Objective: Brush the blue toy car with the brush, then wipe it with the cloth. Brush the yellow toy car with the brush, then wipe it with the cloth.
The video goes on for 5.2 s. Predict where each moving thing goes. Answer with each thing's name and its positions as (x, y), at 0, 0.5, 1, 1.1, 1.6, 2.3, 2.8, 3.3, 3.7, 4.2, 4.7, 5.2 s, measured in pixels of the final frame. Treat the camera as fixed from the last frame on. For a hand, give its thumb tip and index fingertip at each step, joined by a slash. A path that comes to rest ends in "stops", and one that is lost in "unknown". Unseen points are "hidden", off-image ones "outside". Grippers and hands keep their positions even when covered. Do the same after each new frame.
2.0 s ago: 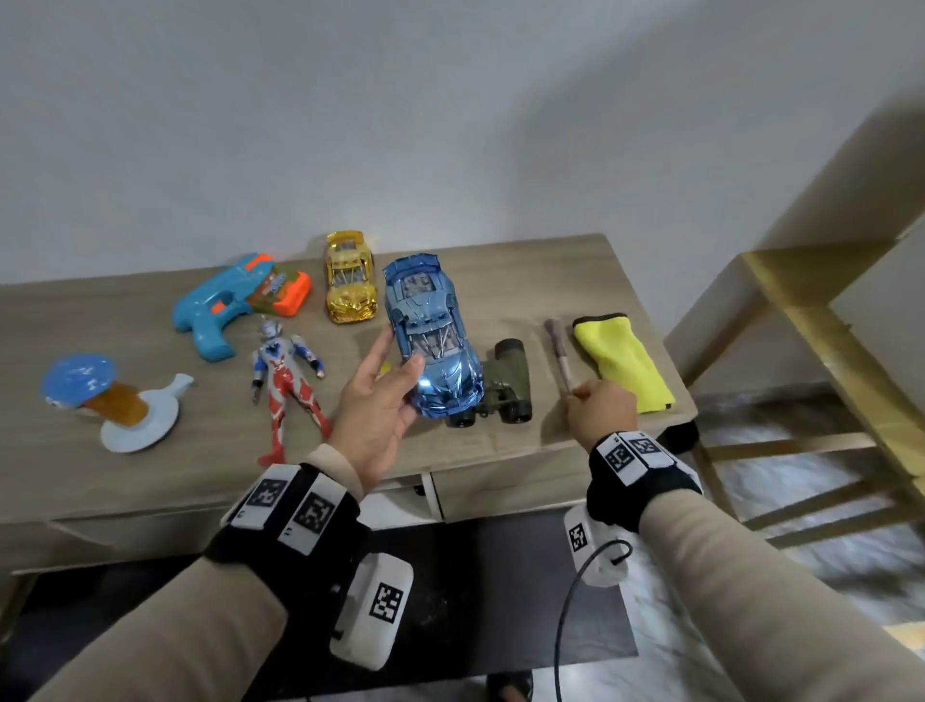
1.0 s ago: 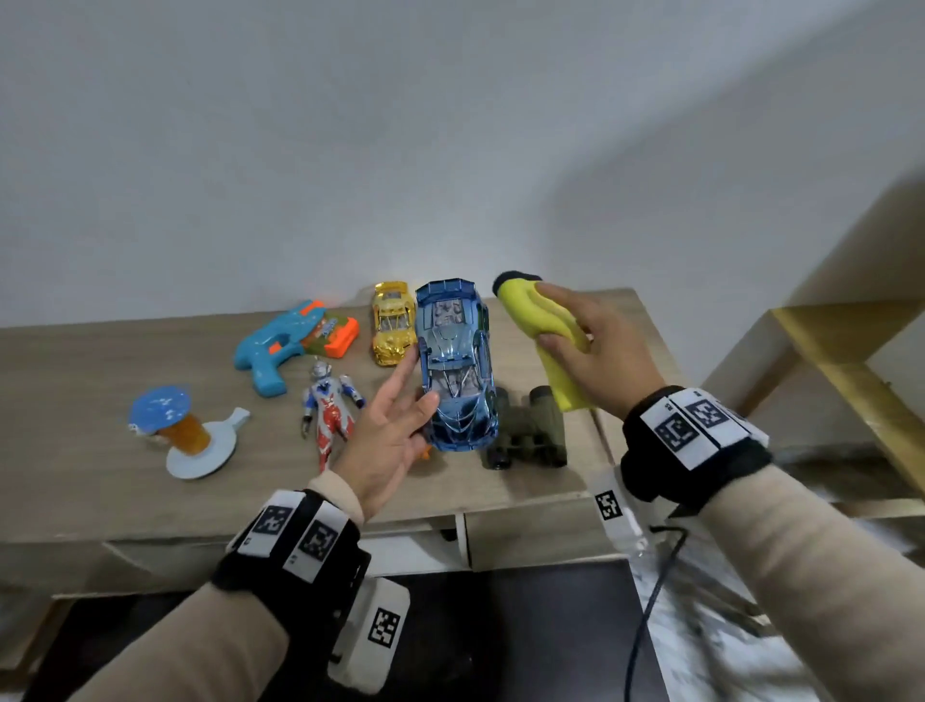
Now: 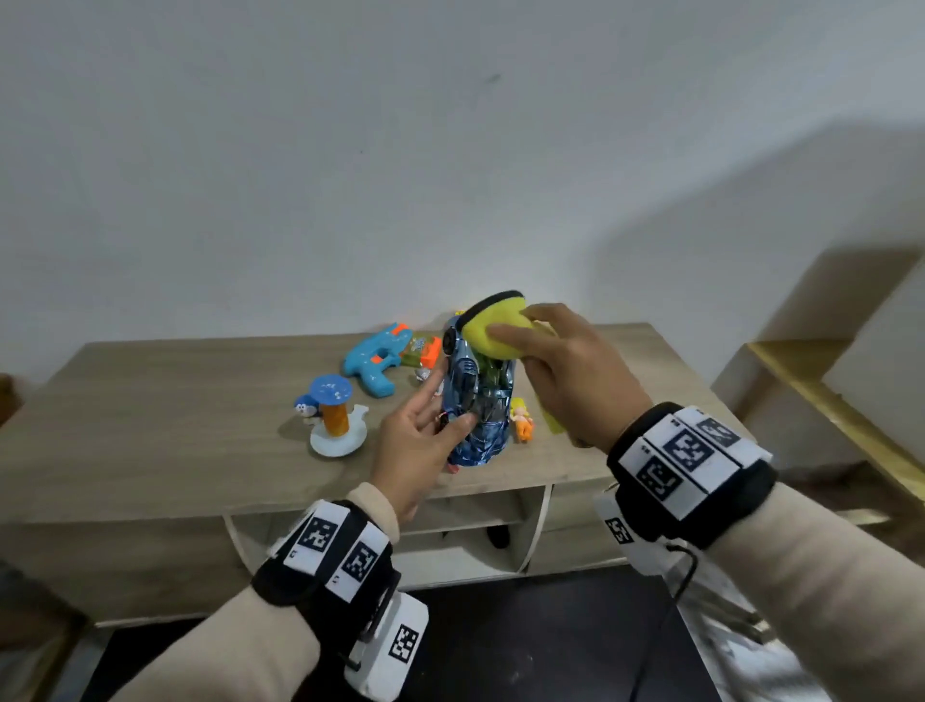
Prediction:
blue toy car: (477, 394) (469, 422) (411, 342) (417, 339) (480, 382) (494, 368) (563, 360) (567, 361) (557, 347) (548, 333) (538, 340) (539, 342)
yellow cloth: (500, 327) (454, 349) (457, 423) (460, 367) (526, 348) (557, 438) (724, 378) (697, 382) (708, 397) stops
makeup brush: (647, 407) (647, 407) (647, 407) (647, 407) (647, 407) (647, 407) (647, 407) (647, 407) (643, 398) (675, 323) (666, 310) (644, 305)
left hand: (471, 418)/(444, 361) (467, 415)/(453, 371) (407, 364)/(388, 339) (417, 370)/(403, 346) (458, 403)/(463, 366) (489, 388)/(477, 354) (566, 376)/(543, 352) (572, 373)/(549, 357) (562, 357)/(539, 341) (553, 341)/(539, 326) (543, 347)/(525, 336) (517, 330)/(500, 323)
right hand: (530, 360)/(497, 339) (503, 374)/(459, 379) (496, 439)/(457, 441) (513, 388)/(466, 386) (546, 362)/(515, 337) (577, 457)/(546, 436) (731, 391)/(715, 374) (686, 396)/(683, 386) (658, 409)/(652, 400) (693, 335)/(675, 324) (685, 325)/(676, 311) (666, 316)/(654, 303)

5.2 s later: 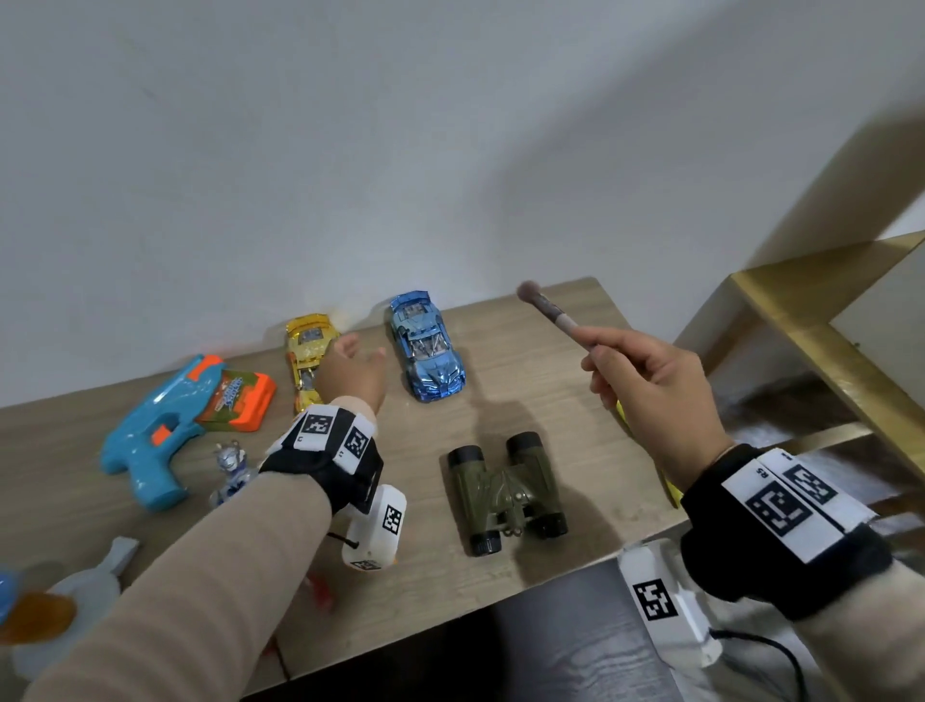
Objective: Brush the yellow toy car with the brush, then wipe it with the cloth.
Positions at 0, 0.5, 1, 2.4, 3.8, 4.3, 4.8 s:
shiny yellow toy car: (309, 355) (322, 361) (331, 364) outside outside outside outside
makeup brush: (561, 318) (507, 333) (508, 348) outside hidden hidden hidden
left hand: (379, 351)/(355, 337) (366, 410)/(313, 396) (354, 391)/(308, 354) outside outside outside outside
right hand: (597, 351)/(573, 328) (546, 364)/(519, 343) (548, 382)/(520, 358) unknown

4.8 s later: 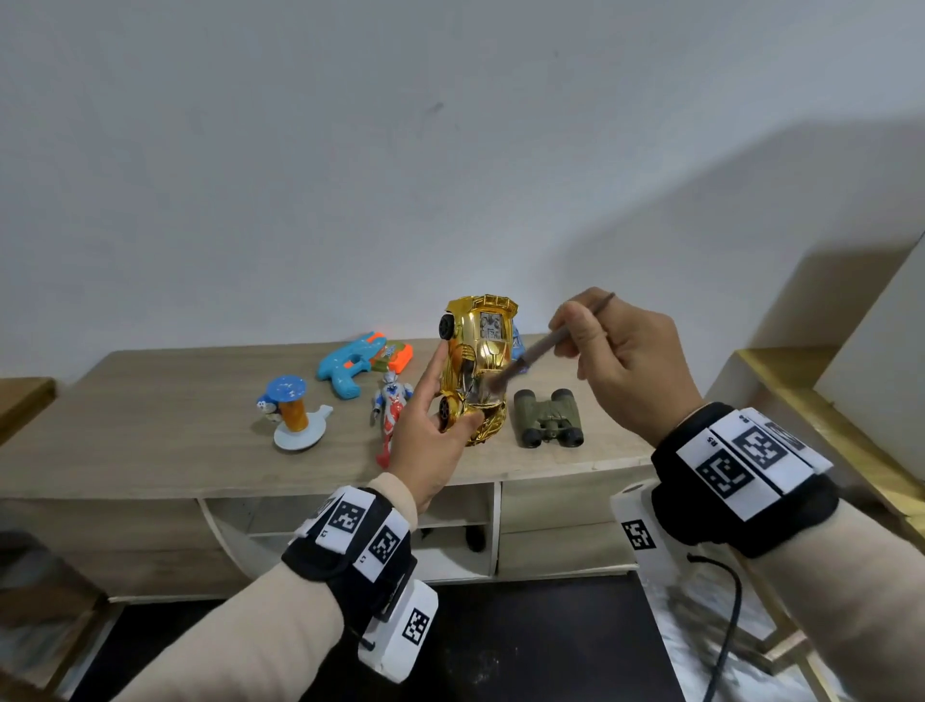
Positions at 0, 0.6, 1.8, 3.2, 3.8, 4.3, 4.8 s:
shiny yellow toy car: (477, 366) (477, 360) (452, 347) (475, 371) (456, 380) (435, 378) (509, 380)
makeup brush: (549, 342) (516, 336) (506, 361) (552, 353) (488, 341) (462, 405) (606, 399)
left hand: (480, 411)/(446, 337) (482, 402)/(439, 345) (446, 373)/(421, 340) (469, 403)/(442, 354) (451, 404)/(422, 361) (428, 399)/(411, 361) (503, 401)/(486, 375)
right hand: (569, 299)/(551, 324) (541, 299)/(522, 327) (538, 327)/(524, 355) (575, 299)/(558, 328) (523, 310)/(504, 326) (493, 439)/(493, 429) (613, 430)/(616, 430)

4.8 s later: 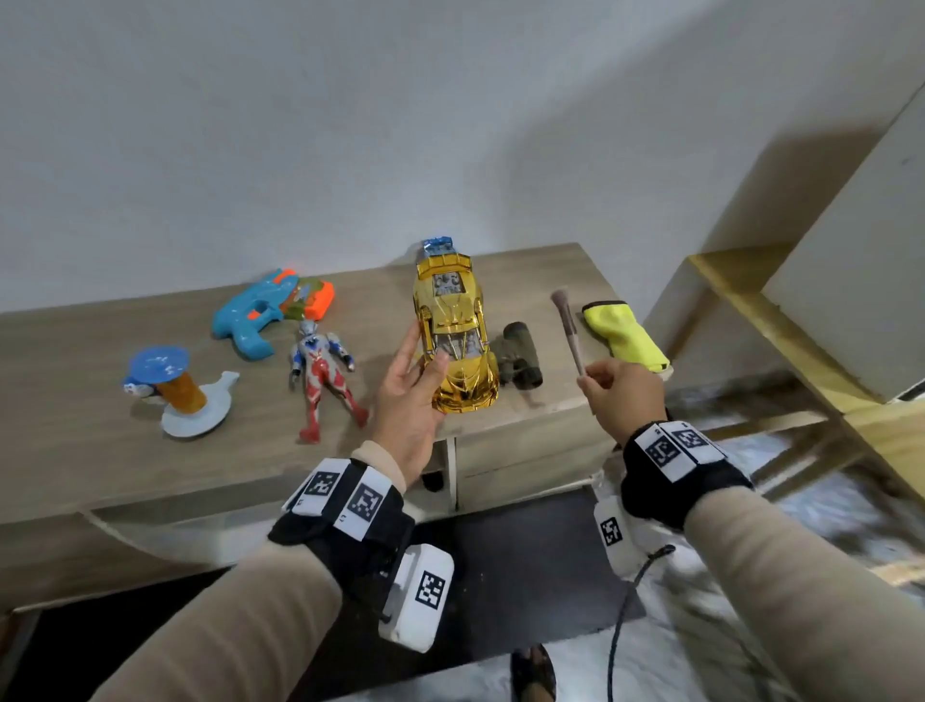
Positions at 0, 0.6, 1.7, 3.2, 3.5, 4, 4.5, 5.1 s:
shiny yellow toy car: (454, 331) (506, 299) (399, 301) (255, 341) (264, 337) (360, 321) (468, 299) (465, 300)
yellow cloth: (626, 336) (626, 336) (463, 251) (344, 331) (367, 394) (414, 350) (607, 313) (600, 324)
makeup brush: (572, 342) (561, 334) hidden hidden (553, 334) stops
left hand: (448, 360)/(424, 325) (500, 321)/(481, 293) (390, 330)/(373, 287) (231, 378)/(242, 334) (246, 377)/(252, 332) (352, 352)/(346, 312) (458, 327)/(450, 301) (457, 324)/(445, 310)
right hand: (580, 376)/(582, 374) (576, 341)/(581, 338) (491, 258)/(451, 237) (376, 339)/(322, 339) (365, 385)/(332, 378) (415, 371)/(388, 327) (616, 323)/(602, 300) (602, 331)/(598, 322)

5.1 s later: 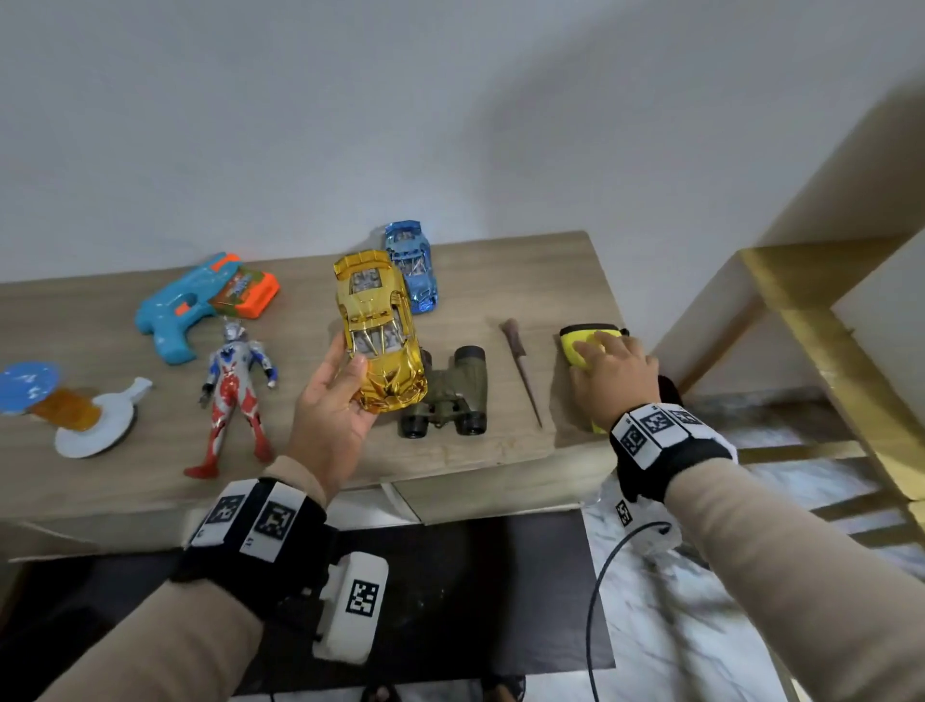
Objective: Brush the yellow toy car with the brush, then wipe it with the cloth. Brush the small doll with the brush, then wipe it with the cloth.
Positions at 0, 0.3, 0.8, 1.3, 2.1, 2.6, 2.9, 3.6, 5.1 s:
shiny yellow toy car: (379, 330) (347, 329) (322, 296) (334, 275) stops
yellow cloth: (584, 352) (631, 379) stops
makeup brush: (522, 371) (520, 361) (514, 301) (409, 240) (366, 253) (356, 291) (375, 316) (303, 426) (43, 505)
small yellow-haired doll: (335, 400) (335, 400) (335, 400) (335, 400) (335, 400) (335, 400) (336, 400) (281, 432) (183, 464)
left hand: (362, 362)/(362, 336) (333, 358)/(333, 327) (311, 326)/(305, 298) (324, 291)/(328, 275) (316, 290)/(303, 279) (331, 392)/(325, 382) (323, 394)/(324, 395) (269, 429)/(258, 424) (165, 442)/(146, 437)
right hand: (577, 367)/(577, 351) (530, 389)/(535, 384) (539, 314)/(532, 304) (451, 256)/(439, 248) (409, 272)/(392, 261) (401, 310)/(384, 299) (423, 341)/(405, 329) (350, 407)/(339, 408) (64, 495)/(109, 473)

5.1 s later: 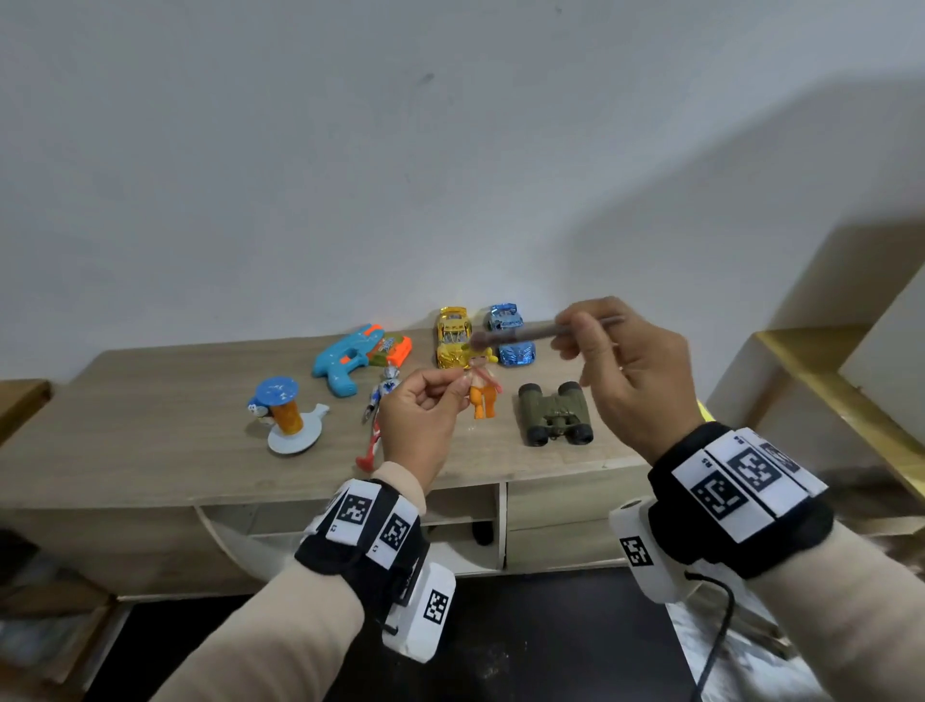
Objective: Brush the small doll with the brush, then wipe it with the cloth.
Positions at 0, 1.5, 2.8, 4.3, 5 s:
yellow cloth: (705, 412) (705, 412) (654, 393) (524, 345) (508, 363)
makeup brush: (541, 331) (478, 400) (616, 403) hidden hidden
small yellow-haired doll: (481, 386) (445, 376) (569, 375) (487, 344) (456, 349)
left hand: (465, 378)/(462, 372) (432, 372)/(427, 367) (553, 375)/(557, 367) (473, 341)/(474, 331) (443, 346)/(440, 338)
right hand: (581, 310)/(560, 323) (502, 437)/(501, 421) (651, 394)/(656, 386) (514, 327)/(503, 297) (518, 361)/(495, 353)

